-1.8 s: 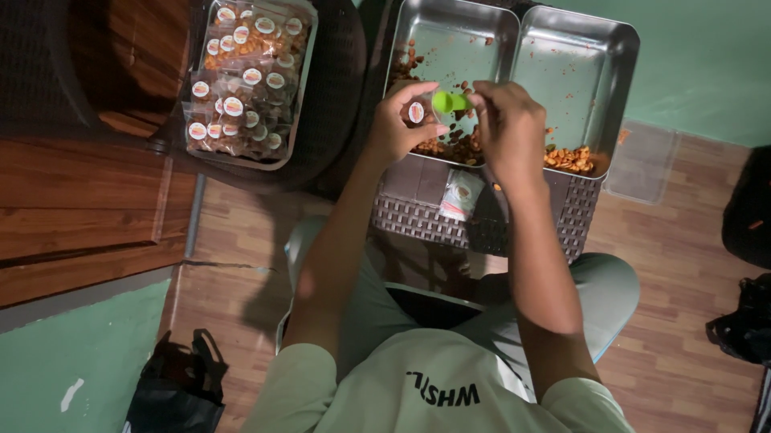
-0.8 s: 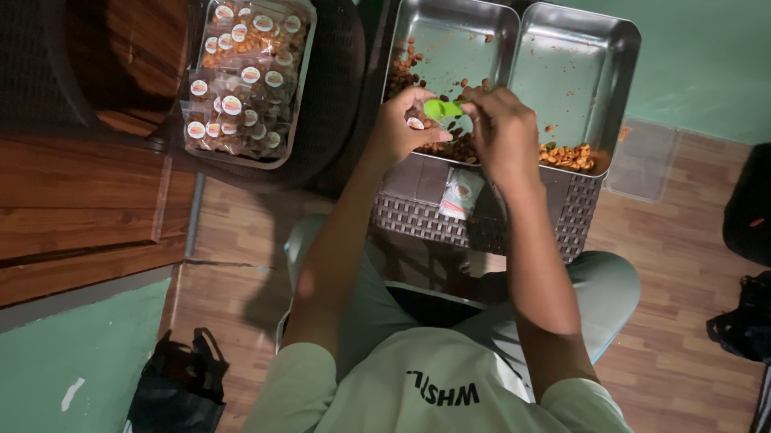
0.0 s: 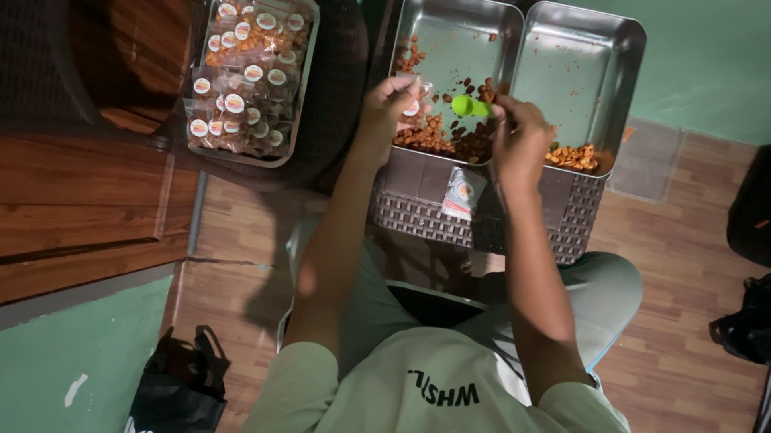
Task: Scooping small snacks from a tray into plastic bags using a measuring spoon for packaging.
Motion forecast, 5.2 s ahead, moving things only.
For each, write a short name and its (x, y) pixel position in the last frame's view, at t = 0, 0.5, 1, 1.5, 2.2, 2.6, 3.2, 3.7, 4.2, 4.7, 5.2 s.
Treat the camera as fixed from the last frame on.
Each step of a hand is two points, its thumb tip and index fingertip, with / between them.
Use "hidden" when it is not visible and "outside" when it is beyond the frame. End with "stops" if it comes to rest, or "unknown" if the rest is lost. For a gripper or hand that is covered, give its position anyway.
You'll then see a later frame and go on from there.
green measuring spoon: (472, 107) (463, 125) (441, 124) (462, 113) (464, 101) (461, 103) (461, 111) (466, 110) (468, 108) (472, 103) (463, 132)
small clear snack bag with round label: (412, 103) (410, 101) (400, 100) (408, 109) (424, 121) (426, 122) (427, 123) (427, 124) (430, 124) (430, 123) (419, 111)
left hand: (419, 89)/(424, 84) (414, 87)/(418, 79) (428, 103)/(415, 78) (439, 108)/(428, 96) (461, 125)/(449, 105) (461, 127)/(448, 106) (461, 129)/(447, 110) (462, 131)/(449, 110) (462, 139)/(448, 114) (460, 137)/(449, 110) (417, 87)/(427, 90)
right hand: (495, 106)/(497, 98) (485, 122)/(481, 114) (461, 120)/(459, 115) (492, 111)/(482, 109) (497, 101)/(497, 94) (493, 98)/(491, 92) (488, 103)/(486, 97) (505, 106)/(501, 98) (500, 107)/(500, 98) (499, 108)/(496, 100) (480, 135)/(484, 125)

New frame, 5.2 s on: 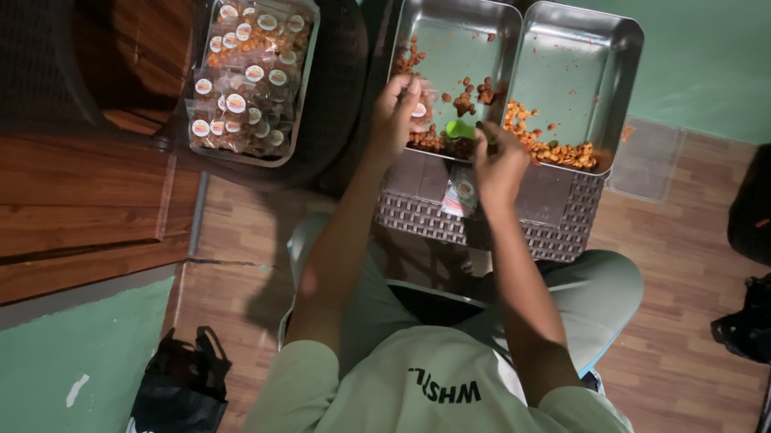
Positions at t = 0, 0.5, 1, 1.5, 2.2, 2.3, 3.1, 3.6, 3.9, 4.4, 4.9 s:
small clear snack bag with round label: (419, 108) (433, 119) (447, 137) (450, 136) (450, 139) (452, 139) (452, 141) (449, 132) (433, 110) (398, 98) (320, 136)
left hand: (417, 84)/(427, 87) (438, 99)/(442, 101) (453, 123)/(454, 117) (449, 119)/(454, 116) (453, 122)/(453, 117) (452, 123)/(453, 120) (457, 125)/(459, 122) (453, 125)/(449, 107) (433, 104)/(428, 89) (393, 101)/(385, 88) (340, 156)/(310, 128)
right hand: (480, 133)/(484, 123) (460, 133)/(468, 120) (453, 132)/(457, 124) (460, 129)/(463, 123) (461, 129)/(464, 127) (463, 128)/(466, 128) (463, 132)/(464, 130) (465, 116)/(460, 117) (434, 112)/(442, 100) (405, 103)/(409, 97) (339, 139)/(332, 133)

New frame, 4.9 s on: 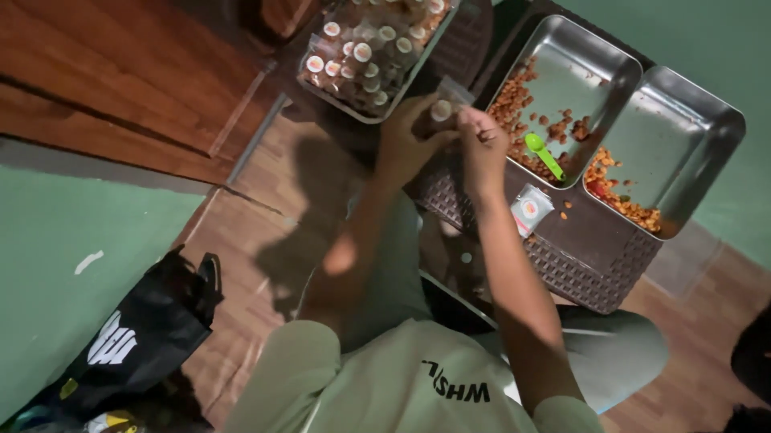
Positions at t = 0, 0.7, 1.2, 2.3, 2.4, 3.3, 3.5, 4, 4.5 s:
small clear snack bag with round label: (445, 107) (311, 58) (319, 50) (331, 56) stops
steel tray of orange snacks: (664, 152) (664, 152) (664, 152) (664, 152) (664, 152) (673, 150) (672, 150) (675, 148) (645, 143)
left hand: (457, 131)/(440, 96) (318, 64)/(306, 46) (323, 54)/(314, 38) (426, 89)/(429, 78) (470, 92)/(477, 79) (609, 146)/(605, 137) (602, 149)/(601, 141) (606, 137)/(605, 126) (539, 140)/(549, 138)
right hand: (463, 115)/(456, 109) (392, 96)/(392, 91) (398, 87)/(396, 84) (512, 183)/(514, 171) (559, 204)/(564, 194) (667, 217)/(644, 215) (660, 222)/(643, 216) (652, 235)/(652, 226) (639, 242)/(639, 227)

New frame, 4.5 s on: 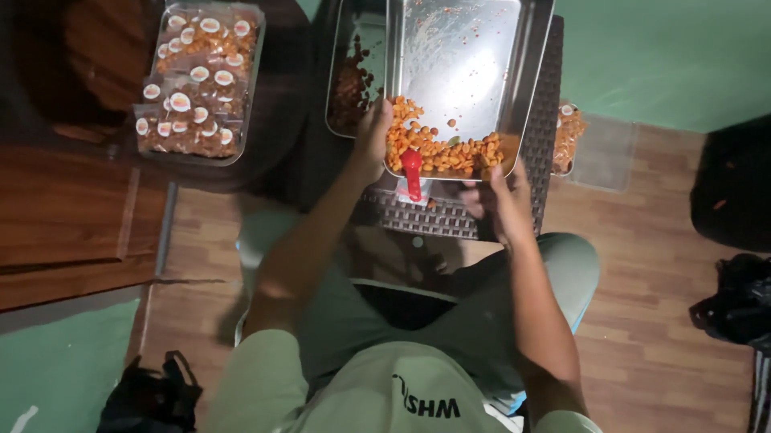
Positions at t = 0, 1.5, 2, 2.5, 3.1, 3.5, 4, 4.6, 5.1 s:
steel tray of orange snacks: (464, 75) (463, 82) (464, 81) (443, 64) (425, 64) (427, 60) (438, 63) (456, 69) (460, 75)
red measuring spoon: (412, 172) (403, 140) (425, 132) (491, 122) (441, 145) (474, 128) (482, 119) (478, 109) (462, 110)
left hand: (383, 112)/(396, 106) (379, 111)/(397, 116) (378, 108)/(395, 122) (368, 103)/(381, 114) (359, 103)/(378, 106) (360, 102)/(380, 92) (371, 106)/(387, 101) (382, 110)/(396, 109) (378, 109)/(392, 119)
right hand: (499, 166)/(504, 151) (436, 156)/(431, 163) (453, 153)/(452, 155) (499, 150)/(500, 157) (429, 182)/(437, 187) (467, 163)/(467, 161) (479, 157)/(476, 157) (491, 145)/(485, 151) (481, 149)/(477, 151)

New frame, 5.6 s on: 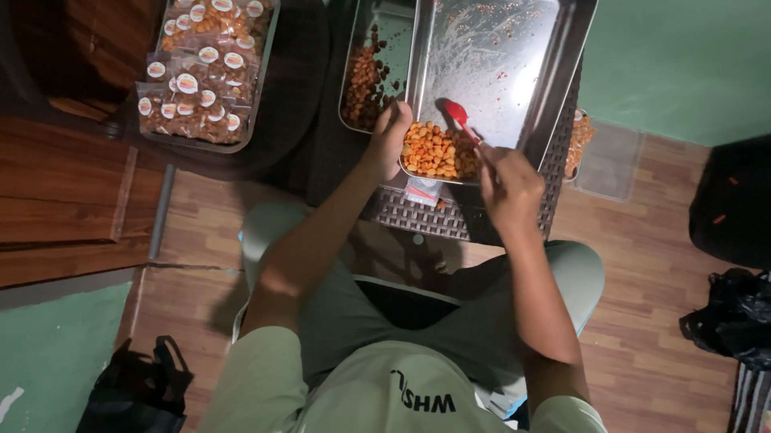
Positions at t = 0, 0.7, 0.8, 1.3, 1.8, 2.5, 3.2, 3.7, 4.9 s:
steel tray of orange snacks: (493, 79) (506, 91) (508, 93) (499, 89) (506, 105) (516, 114) (492, 79) (463, 58) (461, 63)
red measuring spoon: (463, 121) (448, 125) (443, 124) (488, 105) (525, 66) (490, 85) (481, 124) (488, 151) (472, 138)
left hand: (407, 106)/(421, 114) (416, 117)/(431, 121) (420, 116)/(434, 124) (410, 114)/(421, 129) (417, 129)/(421, 146) (439, 130)/(449, 143) (412, 105)/(427, 121) (387, 99)/(409, 90) (386, 86)/(399, 108)
right hand: (485, 161)/(480, 158) (469, 160)/(466, 158) (464, 162)/(460, 159) (510, 148)/(504, 144) (533, 120)/(527, 111) (509, 125)/(504, 121) (516, 154)/(508, 149) (489, 169)/(486, 161) (478, 171)/(474, 170)

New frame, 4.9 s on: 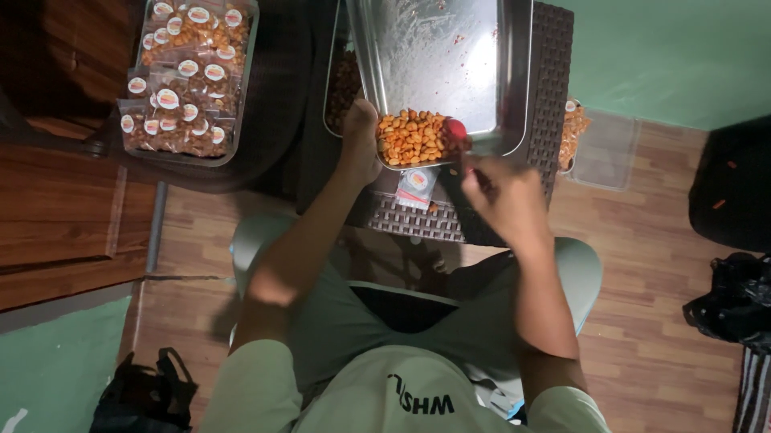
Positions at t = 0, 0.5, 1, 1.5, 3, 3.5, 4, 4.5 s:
red measuring spoon: (460, 141) (465, 152) (460, 142) (464, 149) (431, 151) (492, 131) (482, 146) (426, 159)
left hand: (367, 95)/(383, 115) (368, 105)/(386, 86) (366, 105)/(382, 82) (366, 97)/(392, 98) (371, 105)/(393, 99) (367, 104)/(396, 94) (366, 104)/(392, 95) (370, 108)/(395, 106)
right hand: (468, 174)/(464, 173) (461, 180)/(460, 173) (464, 174)/(460, 168) (467, 174)/(464, 169) (466, 177)/(459, 169) (516, 151)/(513, 144) (501, 171)/(499, 163) (446, 192)/(451, 206)

